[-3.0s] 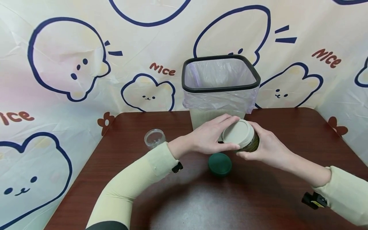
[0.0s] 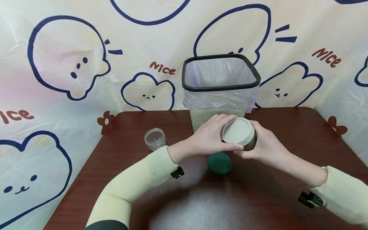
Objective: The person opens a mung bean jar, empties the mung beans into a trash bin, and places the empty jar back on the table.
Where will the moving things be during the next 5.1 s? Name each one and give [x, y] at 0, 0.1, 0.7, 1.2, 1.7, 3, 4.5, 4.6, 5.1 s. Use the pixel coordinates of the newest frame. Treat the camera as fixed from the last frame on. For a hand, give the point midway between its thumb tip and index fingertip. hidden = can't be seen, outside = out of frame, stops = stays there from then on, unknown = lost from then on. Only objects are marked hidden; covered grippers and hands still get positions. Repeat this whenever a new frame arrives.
white round jar lid: [238, 132] [238, 132] [237, 134] [237, 134] [237, 133] [235, 135] stops
left hand: [236, 132] [236, 132] [233, 134] [235, 134] [233, 134] [231, 135] stops

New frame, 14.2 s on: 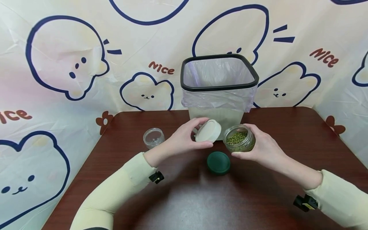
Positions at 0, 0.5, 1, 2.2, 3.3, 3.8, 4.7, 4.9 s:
clear jar of mung beans: [239, 139] [241, 140] [241, 139] [242, 138] [253, 133] [261, 124] [275, 97] [276, 84]
white round jar lid: [208, 132] [189, 145] [188, 159] [188, 165] stops
left hand: [207, 132] [188, 145] [186, 159] [186, 165] [187, 107] [194, 87] [197, 93] [197, 93]
right hand: [232, 140] [234, 140] [235, 140] [235, 138] [247, 132] [255, 123] [269, 97] [268, 85]

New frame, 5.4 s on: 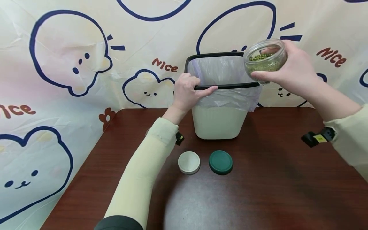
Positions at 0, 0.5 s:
clear jar of mung beans: [265, 59] [252, 33]
right hand: [258, 60] [247, 35]

